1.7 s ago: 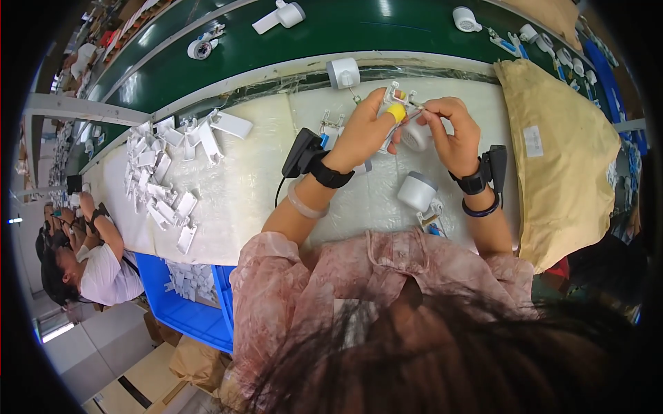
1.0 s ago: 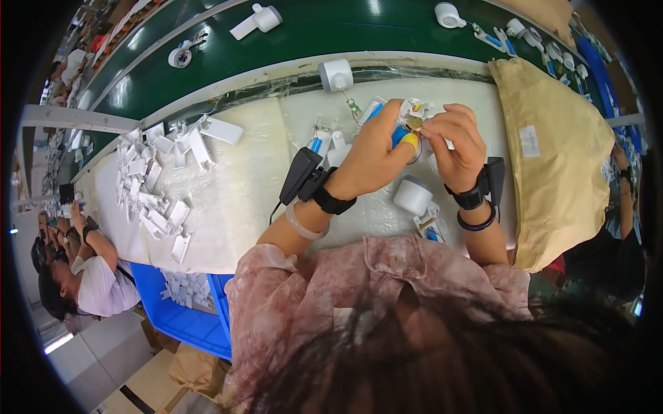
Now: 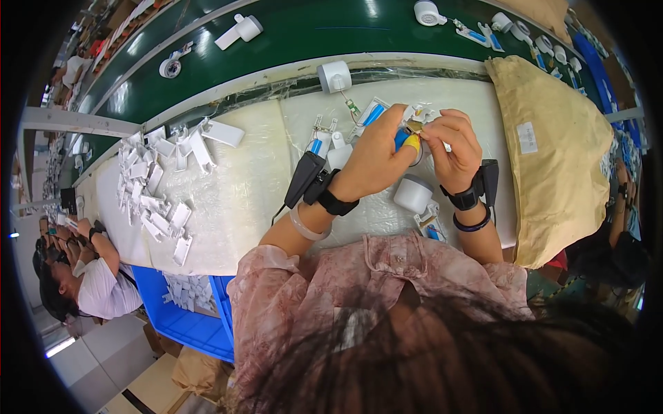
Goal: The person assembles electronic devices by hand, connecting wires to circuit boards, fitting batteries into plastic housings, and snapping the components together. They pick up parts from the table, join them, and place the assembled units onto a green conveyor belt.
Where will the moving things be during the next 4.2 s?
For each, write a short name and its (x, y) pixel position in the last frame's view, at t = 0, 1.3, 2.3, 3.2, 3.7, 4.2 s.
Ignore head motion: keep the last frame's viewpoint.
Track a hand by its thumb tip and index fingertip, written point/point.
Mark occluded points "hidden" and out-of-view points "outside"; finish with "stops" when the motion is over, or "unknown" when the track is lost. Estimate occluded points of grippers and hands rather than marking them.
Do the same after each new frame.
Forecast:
white mini fan assembly with battery handle: (411, 125) (411, 129) (412, 134) (333, 61) (189, 79) (189, 79)
white mini fan assembly with battery handle: (373, 113) (373, 113) (373, 113) (373, 113) (348, 106) (374, 103)
left hand: (412, 145)/(413, 119) (411, 130)/(417, 123) (419, 145)/(418, 125) (329, 60)/(339, 59) (324, 82)/(322, 61) (377, 96)/(380, 81)
right hand: (423, 135)/(425, 129) (423, 133)/(426, 129) (428, 140)/(431, 139) (395, 82)/(386, 69) (367, 97)/(357, 86) (393, 106)/(398, 99)

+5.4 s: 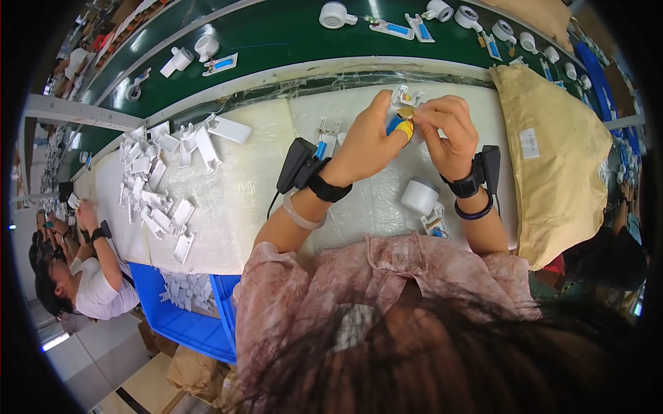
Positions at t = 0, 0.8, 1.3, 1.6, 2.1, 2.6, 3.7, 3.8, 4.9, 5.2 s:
white mini fan assembly with battery handle: (402, 112) (403, 113) (405, 113) (408, 114) (409, 113) (299, 53) (193, 71) stops
white mini fan assembly with battery handle: (393, 29) (393, 29) (393, 29) (393, 29) (393, 29) (393, 29) (280, 75) (277, 76) (273, 49) (283, 56)
left hand: (401, 127)/(406, 100) (400, 128)/(407, 102) (398, 127)/(407, 105) (410, 131)/(409, 108) (408, 122)/(408, 115) (298, 50)/(301, 48) (312, 84)/(318, 81) (310, 83)/(316, 80) (301, 64)/(307, 49) (315, 70)/(319, 56)
right hand: (419, 120)/(420, 113) (420, 122)/(420, 114) (422, 122)/(421, 115) (425, 120)/(425, 114) (420, 122)/(421, 118) (374, 57)/(372, 42) (336, 75)/(332, 69) (336, 76)/(333, 71) (340, 83)/(338, 83) (346, 66)/(345, 55)

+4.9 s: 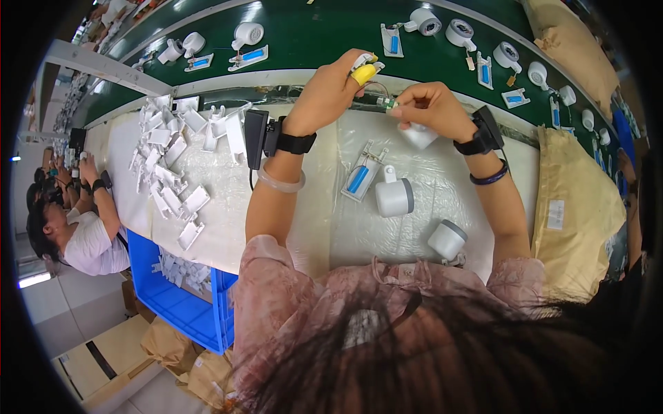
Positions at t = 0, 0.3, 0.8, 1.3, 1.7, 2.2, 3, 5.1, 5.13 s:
white mini fan assembly with battery handle: (363, 70) (370, 81) (389, 90) (401, 96) (404, 99) (408, 98) (412, 101) (242, 13) (242, 13)
white mini fan assembly with battery handle: (392, 41) (392, 41) (392, 41) (392, 41) (392, 41) (392, 41) (392, 41) (296, 35) (296, 36)
left hand: (361, 76)/(371, 60) (374, 86)/(380, 71) (390, 104)/(394, 82) (399, 112)/(405, 86) (394, 112)/(410, 81) (402, 111)/(412, 85) (406, 113)/(410, 90) (305, 30)/(282, 26) (305, 30)/(283, 28)
right hand: (398, 108)/(395, 106) (408, 92)/(409, 79) (412, 104)/(412, 96) (413, 107)/(415, 100) (415, 108)/(417, 101) (420, 104)/(419, 99) (419, 108)/(420, 103) (585, 307)/(545, 291) (587, 308)/(546, 291)

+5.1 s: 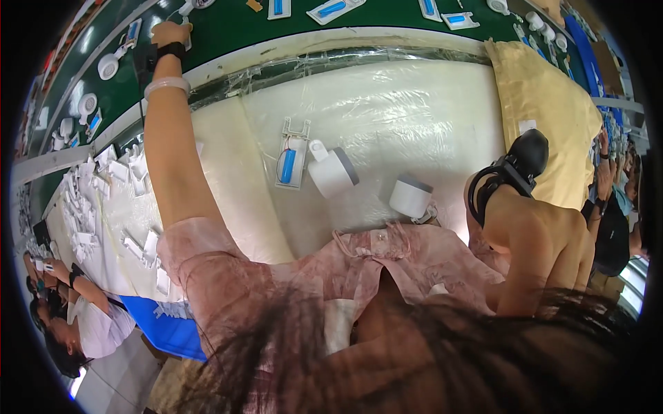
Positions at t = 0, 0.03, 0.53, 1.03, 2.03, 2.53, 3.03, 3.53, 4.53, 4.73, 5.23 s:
white mini fan assembly with battery handle: (184, 33) (185, 35) (194, 38) (296, 125) (280, 66) (299, 78) (305, 85) (310, 87) (320, 96) (321, 97) (328, 89)
left hand: (194, 23)/(170, 30) (194, 23)/(172, 31) (205, 34)/(192, 31) (285, 141)/(308, 112) (304, 76)/(300, 48) (320, 92)/(312, 61) (318, 98)/(319, 59) (319, 105)/(323, 61) (351, 110)/(333, 59) (350, 112)/(331, 60) (331, 94)/(329, 62)
right hand: (584, 309)/(535, 275) (587, 310)/(537, 276) (472, 96)/(416, 116) (323, 104)/(317, 95) (330, 82)/(324, 64) (339, 76)/(337, 67) (341, 81)/(337, 76) (344, 82)/(340, 77) (357, 85)/(349, 81) stops

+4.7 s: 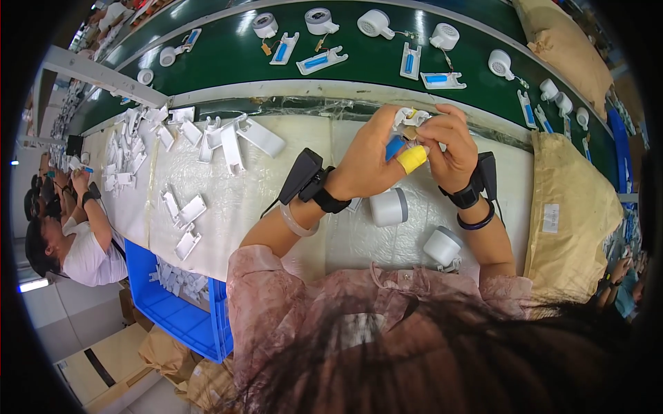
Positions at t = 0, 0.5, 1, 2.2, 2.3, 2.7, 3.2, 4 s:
white mini fan assembly with battery handle: (406, 131) (411, 128) (412, 128) (419, 135) (419, 134) (408, 121) (187, 53) hidden
mini fan assembly with open grey head: (264, 25) (264, 25) (264, 25) (264, 25) (264, 25) (264, 25) (264, 25) (328, 18)
mini fan assembly with open grey head: (318, 21) (318, 21) (318, 21) (318, 21) (318, 21) (318, 21) (318, 21) (363, 5)
mini fan assembly with white grille head: (373, 23) (373, 23) (373, 23) (373, 23) (373, 23) (373, 23) (373, 23) (386, 18)
white mini fan assembly with battery handle: (444, 36) (444, 36) (444, 36) (444, 36) (444, 36) (444, 36) (444, 36) (419, 26)
white and grey mini fan assembly: (548, 89) (548, 89) (548, 89) (548, 89) (548, 89) (548, 89) (548, 89) (489, 49)
white and grey mini fan assembly: (564, 102) (564, 102) (564, 102) (564, 102) (564, 102) (564, 102) (564, 102) (508, 57)
left hand: (416, 153)/(413, 111) (405, 137)/(409, 113) (400, 137)/(408, 116) (409, 149)/(416, 122) (409, 150)/(415, 123) (394, 128)/(400, 116) (179, 50)/(175, 50) (367, 40)/(359, 32)
right hand: (423, 136)/(422, 131) (424, 133)/(423, 131) (420, 135)/(419, 132) (421, 144)/(424, 141) (421, 144)/(424, 142) (410, 128)/(413, 122) (506, 83)/(518, 76) (485, 80)/(488, 76)

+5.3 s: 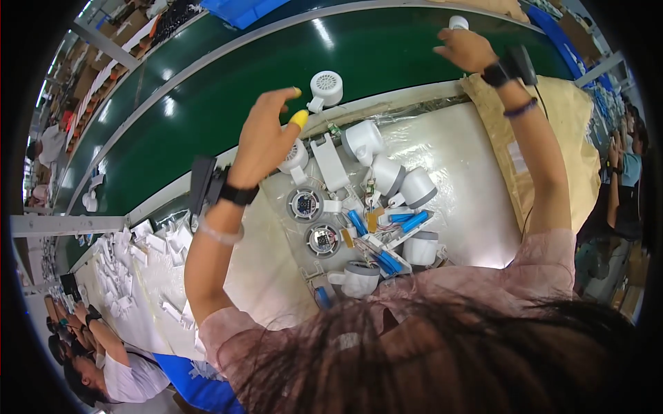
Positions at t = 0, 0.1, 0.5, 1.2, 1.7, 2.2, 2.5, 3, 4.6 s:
white mini fan assembly with battery handle: (363, 140) (363, 140) (363, 140) (363, 140) (385, 156) (407, 174) (392, 190) (381, 181) (392, 180)
mini fan assembly with white grille head: (326, 87) (326, 87) (329, 87) (332, 89) (384, 114) (357, 153) stops
white and grey mini fan assembly: (458, 24) (458, 24) (453, 27) (422, 124) (413, 134) (406, 142) (402, 147) stops
left hand: (303, 124)/(300, 93) (311, 106)/(301, 73) (330, 103)/(318, 71) (336, 105)/(318, 69) (369, 120)/(358, 95) (417, 212)/(392, 146) (382, 187)/(360, 139) (372, 189)/(368, 148) (391, 204)/(397, 163)
right hand: (440, 50)/(443, 39) (459, 45)/(463, 36) (450, 53)/(459, 46) (432, 141)/(424, 125) (399, 153)/(383, 150) (412, 153)/(419, 157) (421, 198)/(418, 191) (415, 192)/(420, 186) (410, 189)/(416, 188)

